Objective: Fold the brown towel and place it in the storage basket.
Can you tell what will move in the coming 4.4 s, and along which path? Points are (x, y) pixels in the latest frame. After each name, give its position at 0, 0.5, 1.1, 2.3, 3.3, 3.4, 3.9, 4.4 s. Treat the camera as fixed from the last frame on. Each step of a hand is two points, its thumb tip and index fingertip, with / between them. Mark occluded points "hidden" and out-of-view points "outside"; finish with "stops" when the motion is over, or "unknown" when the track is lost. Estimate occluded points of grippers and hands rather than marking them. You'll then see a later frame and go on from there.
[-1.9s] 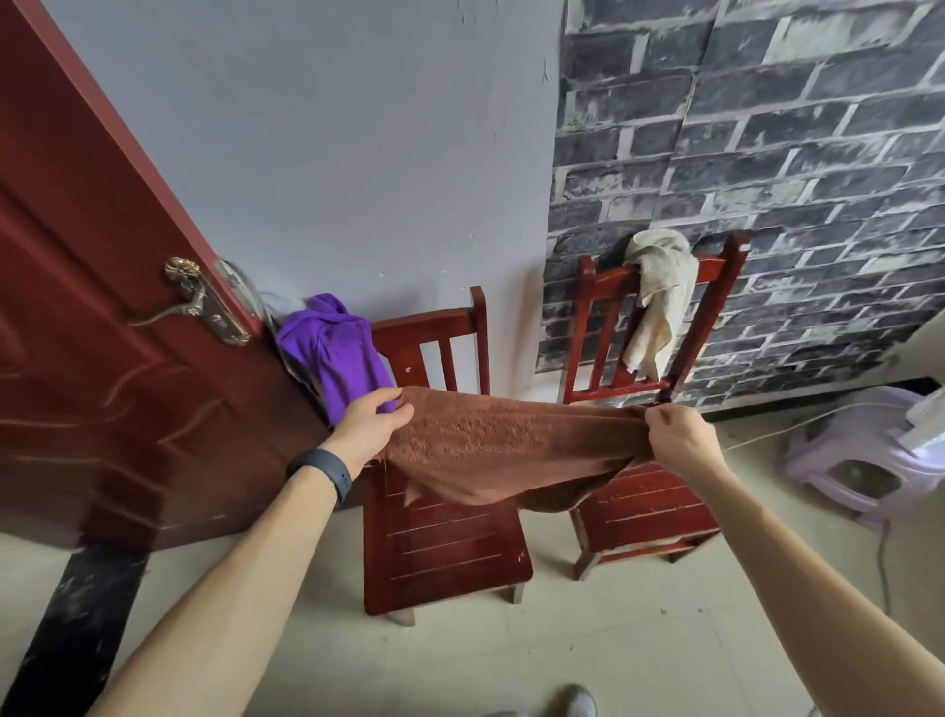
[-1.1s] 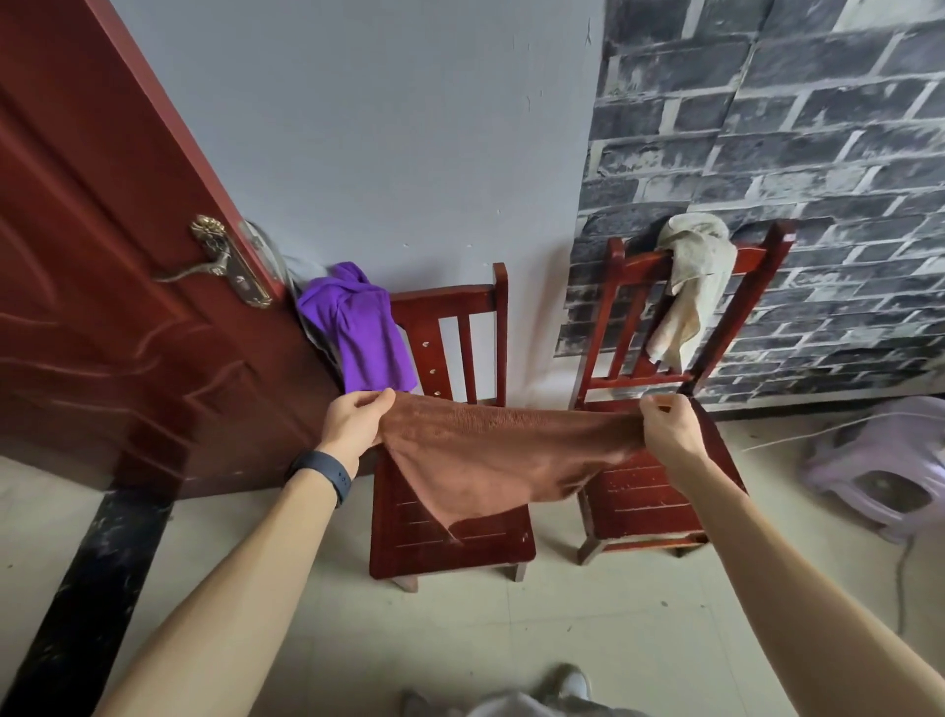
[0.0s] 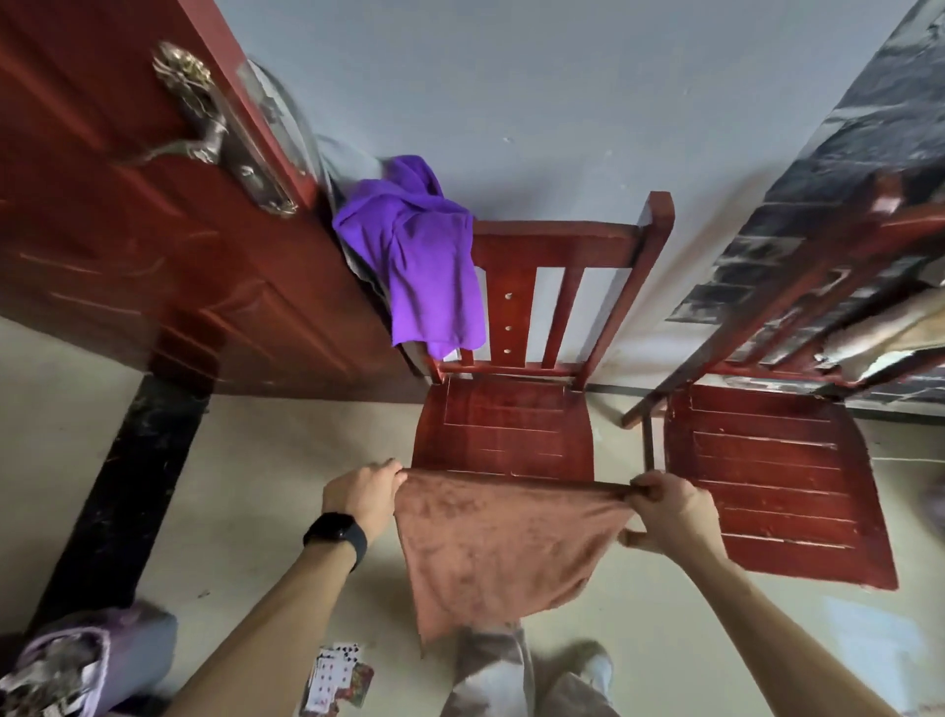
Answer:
brown towel: (502, 543) (502, 457) (504, 458) (505, 449) (508, 552) (512, 572) (496, 545) (508, 418)
left hand: (404, 465)/(399, 469) (427, 385)/(423, 389) (463, 512)/(430, 506) (435, 508)/(420, 513) (385, 505)/(396, 496) (384, 522)/(395, 502) (367, 508)/(361, 504) (388, 384)/(383, 386)
right hand: (626, 511)/(625, 495) (587, 398)/(587, 391) (573, 541)/(586, 547) (570, 516)/(582, 515) (652, 554)/(649, 540) (652, 570)/(651, 545) (655, 541)/(664, 534) (658, 407)/(675, 401)

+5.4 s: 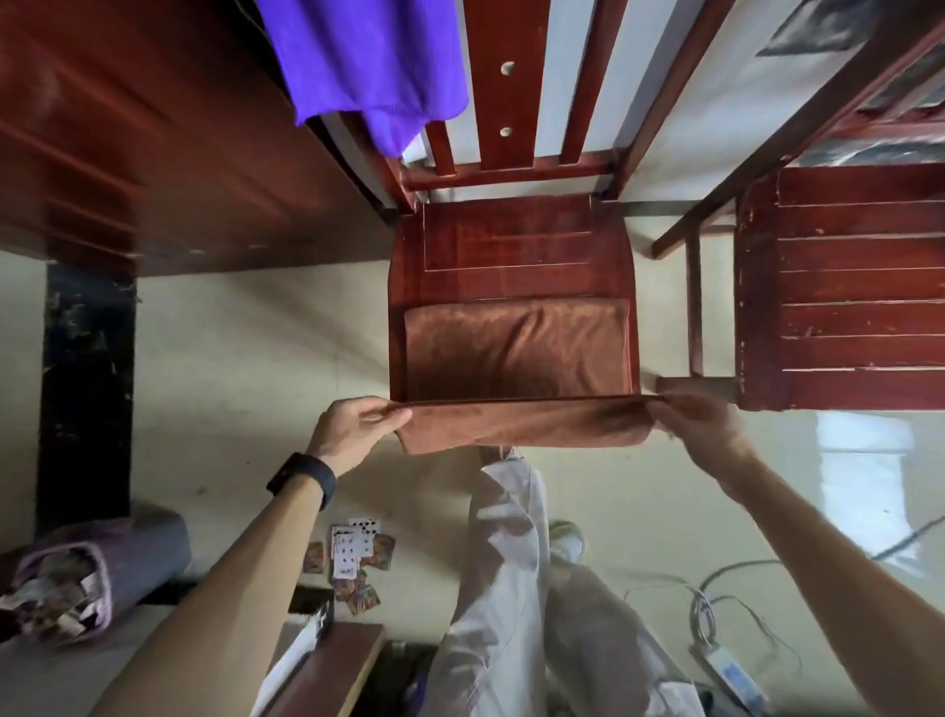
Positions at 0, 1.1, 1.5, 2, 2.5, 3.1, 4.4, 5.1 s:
brown towel: (520, 377) (516, 354) (516, 352) (521, 352) (554, 331) (542, 316) (547, 352) (542, 347)
left hand: (409, 417)/(404, 417) (407, 304)/(401, 305) (489, 361)/(475, 320) (474, 338)/(450, 300) (553, 289)/(585, 259) (494, 419)/(489, 425) (500, 294)/(489, 303) (534, 364)/(530, 319)
right hand: (648, 409)/(652, 412) (622, 290)/(629, 301) (543, 350)/(556, 315) (566, 358)/(599, 317) (555, 433)/(584, 408) (594, 409)/(602, 411) (606, 302)/(607, 314) (554, 363)/(567, 327)

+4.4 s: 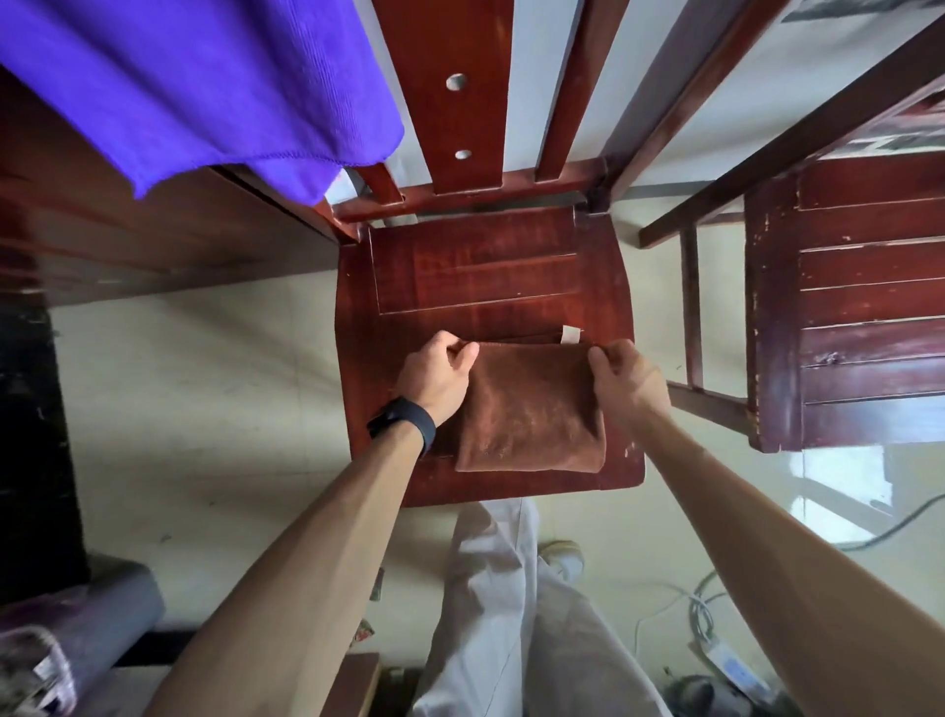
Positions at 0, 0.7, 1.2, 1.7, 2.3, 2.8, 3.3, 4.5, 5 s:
brown towel: (533, 407) (527, 400) (527, 400) (530, 405) (641, 501) hidden hidden hidden hidden
left hand: (472, 342)/(460, 349) (518, 420)/(511, 366) (469, 395)/(431, 351) (471, 404)/(466, 394) (552, 476)/(568, 433) unknown
right hand: (599, 345)/(600, 353) (541, 417)/(554, 372) (568, 413)/(601, 370) (578, 404)/(590, 394) (739, 531)/(729, 476) unknown

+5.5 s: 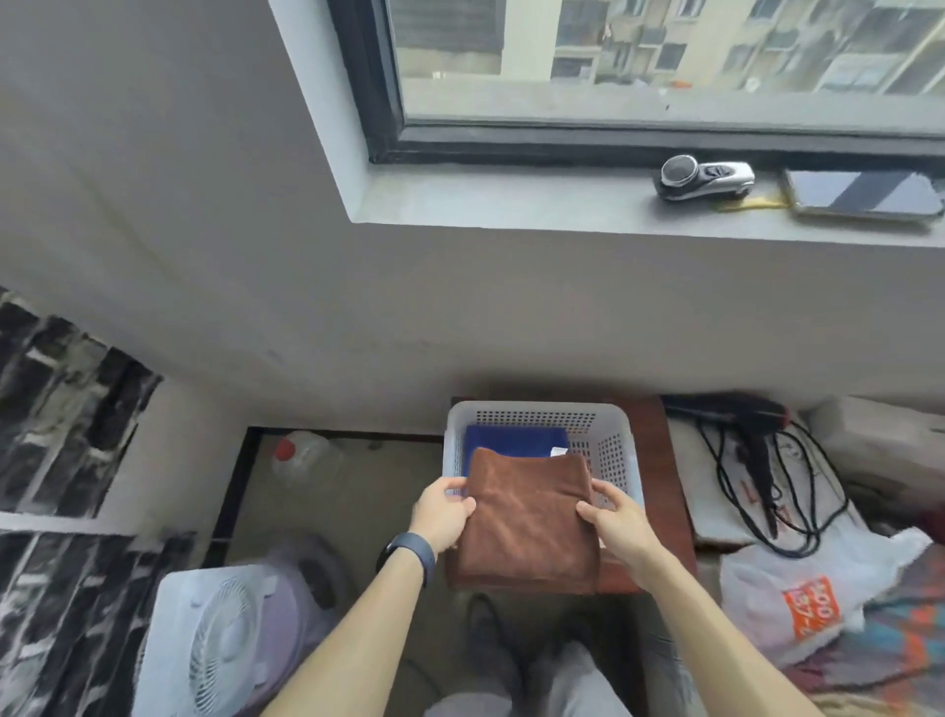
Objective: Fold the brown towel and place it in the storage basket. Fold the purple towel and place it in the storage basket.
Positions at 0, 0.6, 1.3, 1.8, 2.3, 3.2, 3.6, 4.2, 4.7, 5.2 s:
brown towel: (527, 520) (524, 478) (513, 472) (513, 472) (513, 472) hidden hidden hidden hidden hidden
left hand: (472, 506)/(472, 490) (474, 457)/(468, 442) (501, 486)/(487, 434) (503, 489)/(491, 429) (472, 513)/(456, 482) unknown
right hand: (580, 502)/(579, 483) (567, 462)/(571, 445) (544, 468)/(552, 435) (541, 468)/(556, 436) (552, 497)/(533, 468) unknown

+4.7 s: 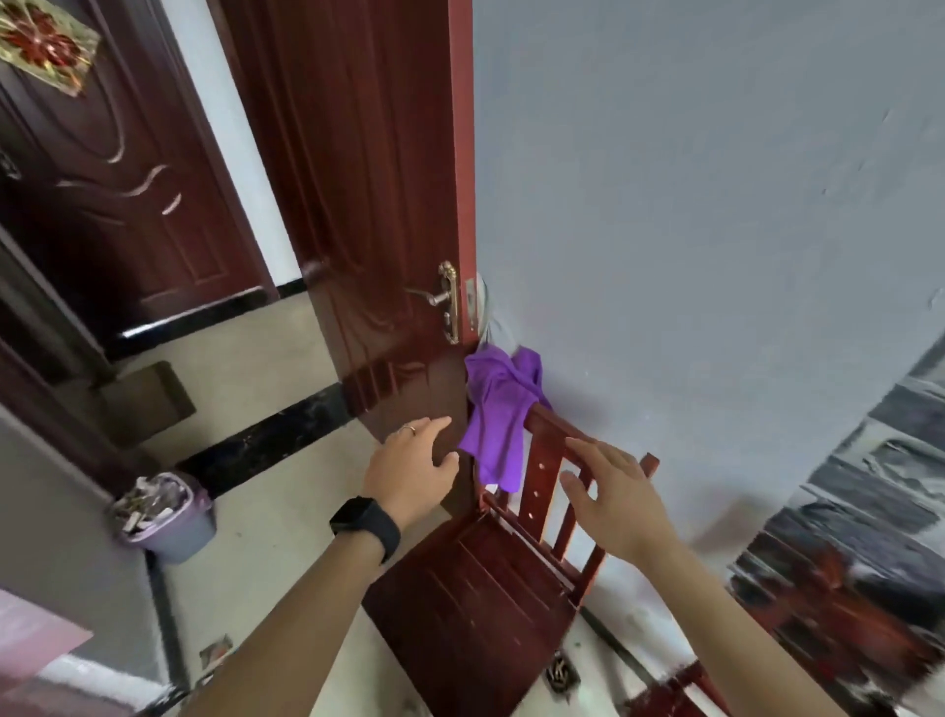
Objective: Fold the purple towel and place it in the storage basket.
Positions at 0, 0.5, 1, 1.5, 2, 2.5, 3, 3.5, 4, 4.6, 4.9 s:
purple towel: (502, 409) (502, 409) (499, 407) (512, 380) (497, 573) (449, 662) (493, 634) (471, 617) (512, 593) (483, 574) (419, 635)
left hand: (452, 453)/(444, 417) (496, 391)/(483, 350) (484, 358)/(476, 354) (518, 309)/(519, 305) (469, 464)/(472, 462) (465, 537)/(466, 544) (454, 488)/(461, 491) (442, 480)/(456, 468) (455, 464)/(466, 447) (404, 467)/(413, 457) (331, 531)/(327, 530)
right hand: (567, 470)/(568, 437) (533, 464)/(571, 421) (534, 453)/(573, 421) (535, 419)/(544, 437) (529, 656)/(558, 636) outside outside outside (639, 711)/outside (580, 690)/(596, 668) outside

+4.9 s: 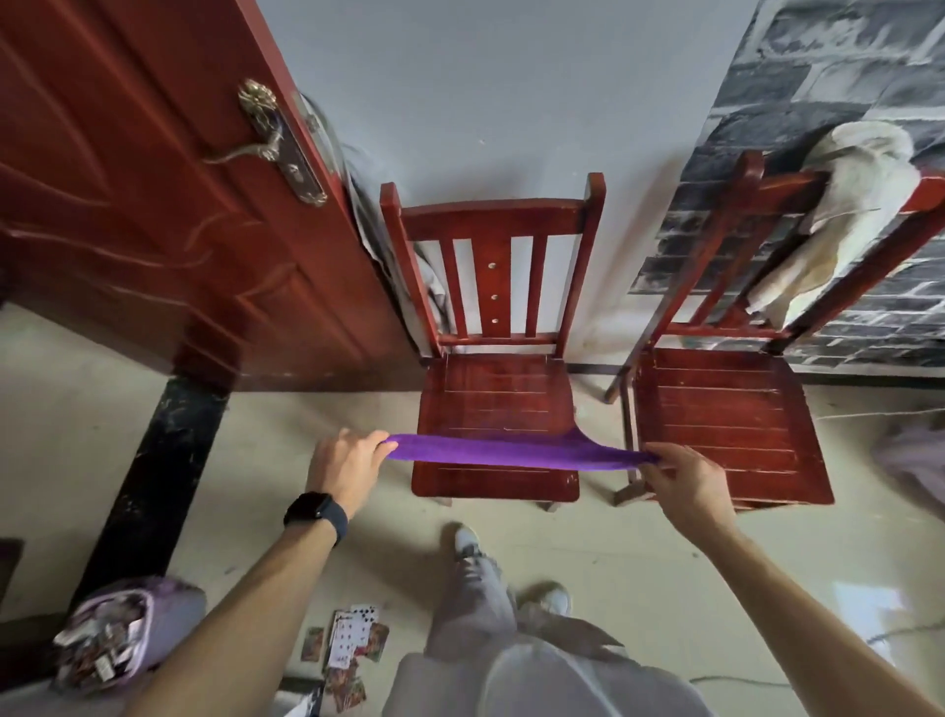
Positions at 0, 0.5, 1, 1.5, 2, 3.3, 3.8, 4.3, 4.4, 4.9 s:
purple towel: (517, 451) (492, 446) (494, 410) (497, 418) (497, 408) (497, 407) (501, 455) (495, 413) (491, 412) (484, 361)
left hand: (388, 448)/(382, 452) (405, 389)/(399, 401) (432, 350)/(436, 361) (429, 461)/(419, 463) (431, 459)/(424, 463) (413, 421)/(397, 419) (397, 428)/(405, 409) (383, 384)/(367, 388) (379, 381)/(365, 389) (386, 334)/(384, 332)
right hand: (643, 471)/(640, 453) (590, 397)/(588, 400) (569, 354)/(569, 361) (554, 473)/(567, 479) (555, 465)/(564, 476) (596, 439)/(592, 437) (595, 446)/(592, 430) (629, 410)/(626, 397) (628, 410)/(625, 402) (589, 335)/(597, 335)

